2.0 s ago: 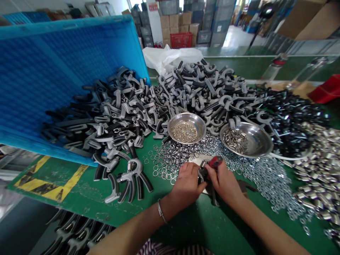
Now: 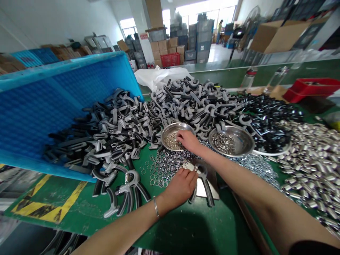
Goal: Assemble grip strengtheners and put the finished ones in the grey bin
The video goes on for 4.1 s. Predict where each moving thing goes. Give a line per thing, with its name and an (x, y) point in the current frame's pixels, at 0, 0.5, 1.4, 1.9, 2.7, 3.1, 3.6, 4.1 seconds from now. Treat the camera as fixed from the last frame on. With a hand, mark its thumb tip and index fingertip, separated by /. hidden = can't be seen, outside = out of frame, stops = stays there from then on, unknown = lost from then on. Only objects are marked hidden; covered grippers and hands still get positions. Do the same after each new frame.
wooden-handled claw hammer: (244, 211) (244, 211) (244, 211) (244, 211) (249, 204) (216, 190) (237, 182) (236, 188)
left hand: (195, 183)/(199, 176) (193, 185)/(199, 176) (171, 141)/(173, 142) (175, 140)/(175, 141) (189, 171)/(189, 172) (183, 169)/(184, 172) (198, 161)/(197, 163) (197, 162)/(197, 164)
right hand: (178, 138)/(177, 138) (203, 175)/(201, 177) (214, 186)/(200, 177) (216, 187)/(200, 176) (257, 225)/(251, 216) (226, 200)/(230, 209) (240, 190)/(237, 202) (242, 197)/(236, 209)

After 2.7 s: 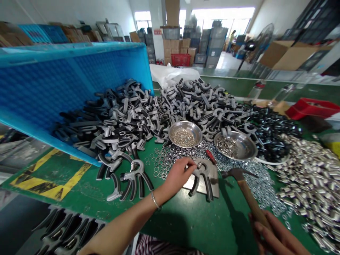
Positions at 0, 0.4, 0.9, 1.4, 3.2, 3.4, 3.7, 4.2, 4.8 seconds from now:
wooden-handled claw hammer: (251, 201) (222, 186) (242, 181) (243, 186) hidden (233, 195) (243, 204) stops
grey and black slotted gripper handle: hidden hidden hidden hidden hidden hidden hidden (150, 138) (205, 163)
left hand: (196, 167)/(196, 168) (189, 164)/(190, 167) (203, 159)/(201, 161) (202, 160)/(201, 162) (128, 178)/(129, 172) (144, 161)/(146, 152) (172, 141)/(171, 142) (156, 137)/(155, 135) (203, 159)/(205, 161)
right hand: (255, 221)/(249, 214) (229, 196)/(231, 205) (243, 189)/(237, 200) (243, 195)/(235, 206) unknown

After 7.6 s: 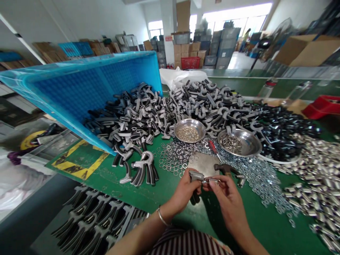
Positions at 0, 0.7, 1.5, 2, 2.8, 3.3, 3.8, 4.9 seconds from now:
grey and black slotted gripper handle: (196, 178) (200, 201) (195, 176) (196, 178) (212, 180) (207, 176) (202, 178) (201, 184)
steel coil spring: (212, 181) (201, 183) (189, 165) (191, 170) (208, 169) (199, 163) (194, 164) (198, 174)
black adjustment knob screw: hidden hidden hidden hidden (285, 140) (230, 165) (225, 170) (208, 183)
left hand: (201, 182)/(197, 176) (203, 195)/(205, 195) (195, 166)/(196, 167) (199, 170)/(198, 173) (216, 169)/(213, 177) (207, 163)/(209, 167) (201, 165)/(202, 170) (205, 176)/(203, 180)
right hand: (212, 181)/(213, 178) (201, 177)/(199, 180) (201, 172)/(197, 175) (203, 187)/(196, 178) (276, 141)/(278, 137) (229, 170)/(233, 164) (222, 174)/(228, 169) (207, 183)/(206, 196)

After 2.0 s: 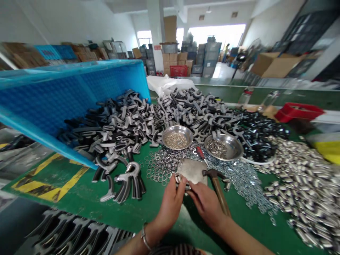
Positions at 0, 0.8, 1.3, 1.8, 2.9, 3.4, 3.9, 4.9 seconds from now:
grey and black slotted gripper handle: (184, 187) (200, 187) (194, 183) (189, 186) (188, 193) (185, 193) (185, 196) (189, 191)
steel coil spring: (177, 179) (195, 176) (186, 171) (181, 173) (185, 183) (180, 178) (184, 186) (189, 184)
black adjustment knob screw: hidden (262, 143) (214, 172) (210, 177) (195, 192) (191, 194) (192, 192) (196, 191)
left hand: (185, 178)/(186, 181) (203, 176)/(200, 184) (194, 171)/(196, 174) (187, 173)/(189, 178) (191, 184)/(190, 189) (186, 181)/(185, 186) (190, 183)/(190, 184) (193, 180)/(194, 183)
right hand: (190, 196)/(184, 186) (255, 144)/(256, 140) (213, 176)/(217, 170) (207, 181)/(212, 176) (194, 192)/(193, 206) (188, 198)/(192, 202) (192, 190)/(190, 208) (197, 186)/(193, 199)

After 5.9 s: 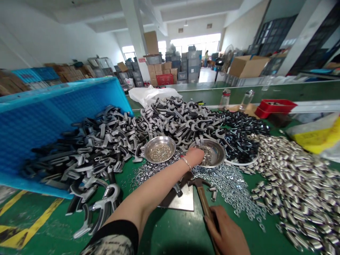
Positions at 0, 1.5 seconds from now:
wooden-handled claw hammer: (207, 210) (211, 192)
right hand: (208, 217)/(210, 214) (213, 202)/(210, 189)

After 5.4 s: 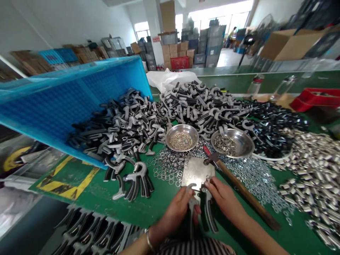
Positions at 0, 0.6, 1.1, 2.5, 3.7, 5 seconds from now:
grey and black slotted gripper handle: (209, 205) (212, 214) (209, 219) (199, 178) (202, 186) (207, 188)
grey and black hooked gripper handle: (192, 207) (194, 207) (200, 202) (191, 177) (194, 190) (196, 190)
steel coil spring: (209, 179) (211, 185) (211, 191) (206, 173) (203, 176) hidden
left hand: (193, 190)/(196, 196) (199, 186)/(201, 193) (202, 191)/(203, 195) (223, 143)/(222, 145) (189, 173)/(188, 171) (209, 192)/(199, 166)
right hand: (206, 183)/(210, 191) (208, 192)/(211, 197) (208, 196)/(209, 203) (226, 146)/(227, 142) (206, 170)/(207, 175) (236, 193)/(232, 189)

